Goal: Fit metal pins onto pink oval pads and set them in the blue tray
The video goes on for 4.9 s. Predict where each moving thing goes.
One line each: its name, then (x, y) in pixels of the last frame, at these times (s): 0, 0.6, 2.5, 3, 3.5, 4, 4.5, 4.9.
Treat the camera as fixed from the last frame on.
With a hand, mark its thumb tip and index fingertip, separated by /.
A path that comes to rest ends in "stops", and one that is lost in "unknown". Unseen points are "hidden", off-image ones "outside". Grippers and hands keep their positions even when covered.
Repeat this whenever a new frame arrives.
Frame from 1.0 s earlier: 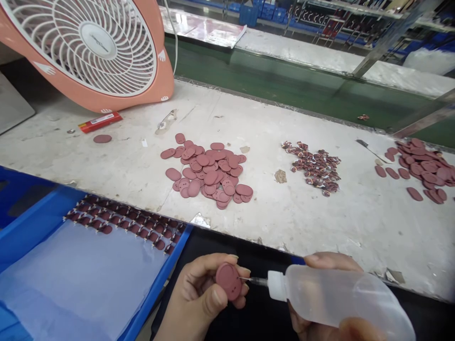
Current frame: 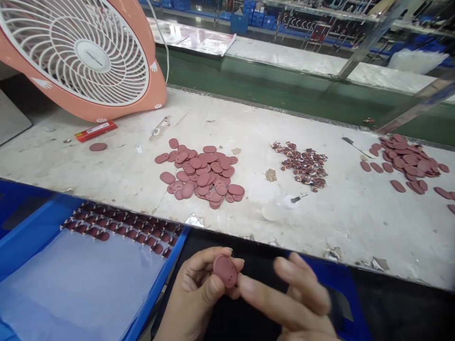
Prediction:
pink oval pad: (225, 271) (224, 275) hidden hidden hidden (231, 309) (233, 301) (231, 300)
small metal pin: hidden hidden hidden (341, 158) (273, 303) (244, 300) stops
left hand: (227, 271)/(225, 255) (226, 288)/(221, 259) unknown
right hand: outside/(273, 314) (264, 298)/(251, 314) (273, 151)/(269, 144) (343, 160)/(330, 152) (274, 319)/(259, 302) (252, 314)/(235, 309) (252, 308)/(240, 323) (250, 307)/(244, 318)

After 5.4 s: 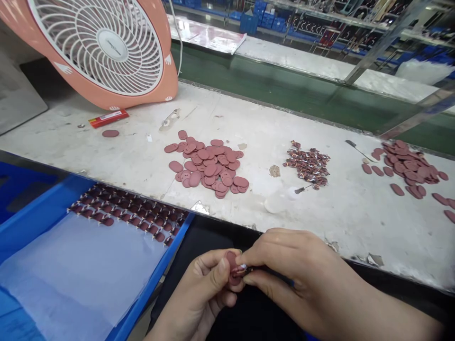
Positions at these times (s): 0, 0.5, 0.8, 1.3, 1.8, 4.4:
pink oval pad: (233, 269) (229, 268) (228, 267) (215, 264) (198, 258) hidden
small metal pin: (240, 270) (236, 269) (235, 269) (221, 265) (199, 252) hidden
left hand: (235, 258)/(240, 266) (232, 256)/(236, 265) (232, 256)/(235, 268) (225, 256)/(229, 266) (202, 245)/(218, 251) (153, 192)/(146, 180)
right hand: (251, 274)/(240, 278) (246, 271)/(234, 276) (243, 270)/(233, 275) (238, 276)/(224, 265) (238, 262)/(226, 247) (282, 211)/(313, 184)

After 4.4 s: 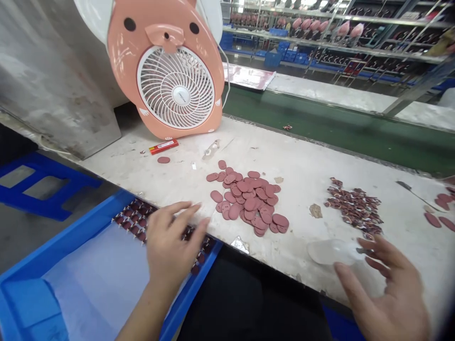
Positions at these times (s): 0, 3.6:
left hand: (198, 221)/(194, 208) outside/(269, 317)

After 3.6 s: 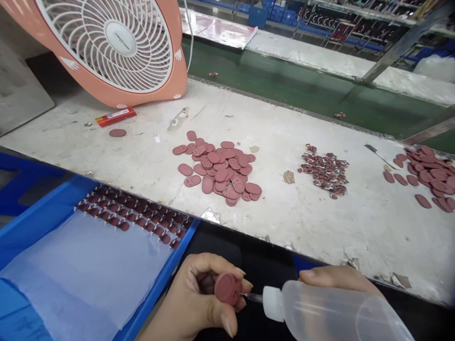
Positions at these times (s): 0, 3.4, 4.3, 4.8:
pink oval pad: (228, 289) (242, 315) (245, 337) (246, 323)
small metal pin: hidden (316, 291) (259, 338) (258, 329)
left hand: (232, 335)/(231, 278) (236, 333)/(249, 293) outside/(246, 330) outside/(247, 318)

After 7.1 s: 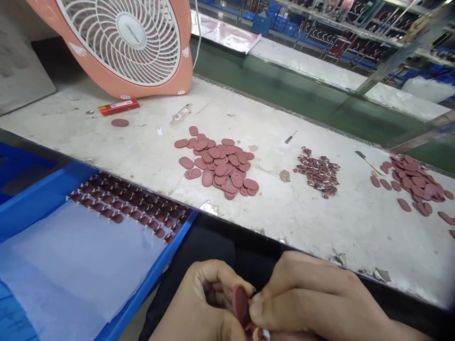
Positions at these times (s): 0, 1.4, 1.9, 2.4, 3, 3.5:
clear glue bottle with needle tip: (272, 158) (272, 158) (272, 158) (272, 158) (286, 154) (268, 238)
pink oval pad: hidden (150, 221) (122, 226) stops
small metal pin: (257, 332) (134, 235) (115, 224) (118, 221) stops
pink oval pad: (181, 143) (181, 143) (181, 143) (181, 143) (177, 139) (232, 255)

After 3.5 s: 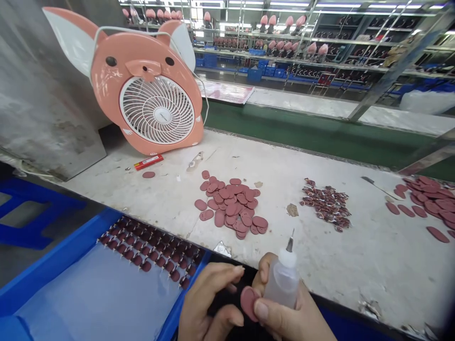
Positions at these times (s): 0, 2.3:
pink oval pad: (250, 302) (235, 309)
left hand: (240, 314)/(248, 286) (234, 310)/(238, 292)

